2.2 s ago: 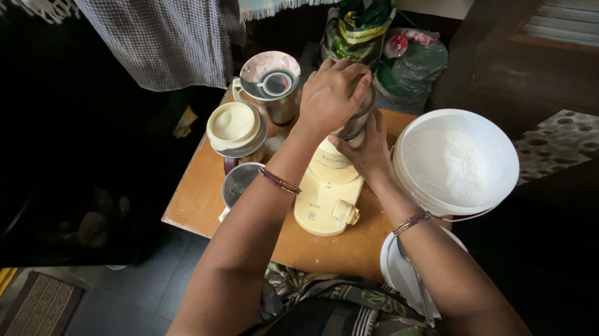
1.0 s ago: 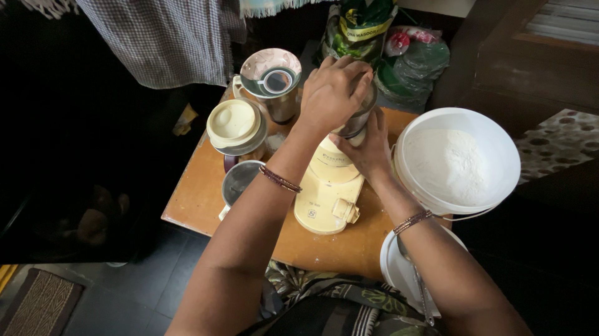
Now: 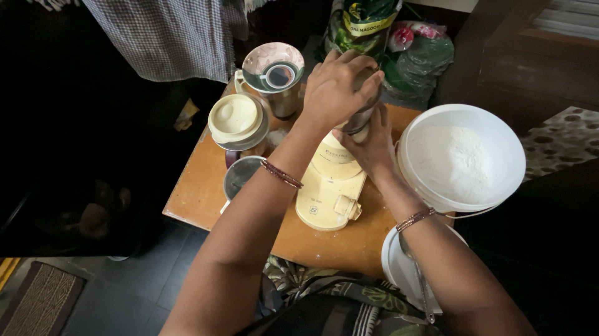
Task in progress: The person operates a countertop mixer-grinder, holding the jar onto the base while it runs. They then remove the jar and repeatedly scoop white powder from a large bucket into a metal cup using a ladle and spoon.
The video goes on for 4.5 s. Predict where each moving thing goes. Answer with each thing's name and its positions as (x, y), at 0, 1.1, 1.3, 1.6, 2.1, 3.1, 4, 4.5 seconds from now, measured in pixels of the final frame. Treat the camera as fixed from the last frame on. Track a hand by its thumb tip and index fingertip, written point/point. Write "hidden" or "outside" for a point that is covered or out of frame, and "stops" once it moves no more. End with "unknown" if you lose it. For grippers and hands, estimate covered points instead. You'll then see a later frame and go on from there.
left hand: (379, 77)/(372, 68) (378, 74)/(371, 64) (379, 73)/(371, 64) (377, 73)/(371, 64) (380, 75)/(372, 63) (369, 64)/(368, 59) (382, 112)/(356, 51) (391, 95)/(369, 62)
right hand: (333, 134)/(368, 96) (359, 221)/(366, 205) (357, 218)/(364, 203) (358, 217)/(362, 205) (369, 151)/(394, 112) (347, 132)/(374, 83) (339, 132)/(361, 96) (340, 135)/(366, 98)

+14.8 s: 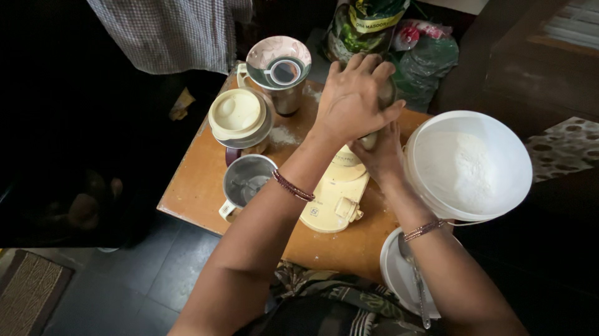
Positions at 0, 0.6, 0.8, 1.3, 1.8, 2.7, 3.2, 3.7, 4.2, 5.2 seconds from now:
left hand: (398, 105)/(387, 69) (399, 104)/(388, 68) (397, 105)/(385, 71) (398, 104)/(388, 68) (399, 104)/(388, 68) (399, 103)/(387, 68) (400, 103)/(388, 69) (400, 103)/(387, 71) (396, 93)/(387, 72) (396, 92)/(388, 72)
right hand: (346, 142)/(376, 105) (347, 143)/(377, 105) (346, 142)/(377, 104) (347, 141)/(377, 104) (346, 141)/(378, 103) (347, 140)/(377, 103) (348, 141)/(377, 103) (350, 141)/(377, 104) (358, 212)/(370, 181) (355, 223)/(361, 206)

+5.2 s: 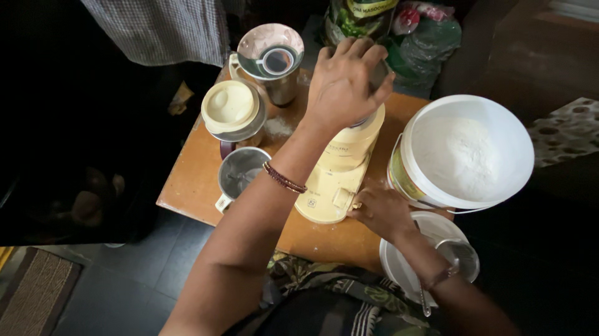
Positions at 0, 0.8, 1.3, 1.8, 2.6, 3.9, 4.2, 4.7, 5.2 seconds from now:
right hand: (352, 213)/(358, 196) (342, 129)/(365, 86) (342, 129)/(368, 84) stops

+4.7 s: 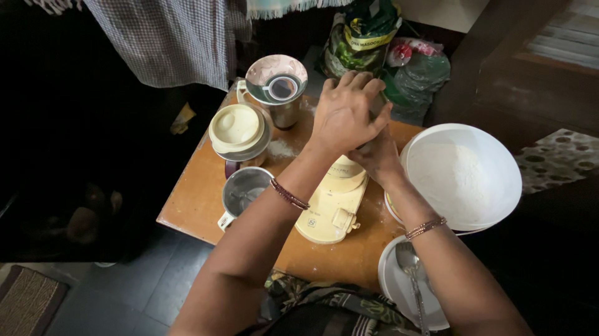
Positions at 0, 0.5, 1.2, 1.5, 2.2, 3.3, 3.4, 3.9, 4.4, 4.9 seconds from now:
right hand: (343, 150)/(370, 109) (344, 150)/(368, 112) (344, 151)/(366, 113) (343, 150)/(368, 111) (344, 152)/(371, 111) (344, 153)/(365, 113) (344, 152)/(366, 113) (355, 167)/(382, 131) (355, 233)/(361, 224) (353, 230)/(359, 223)

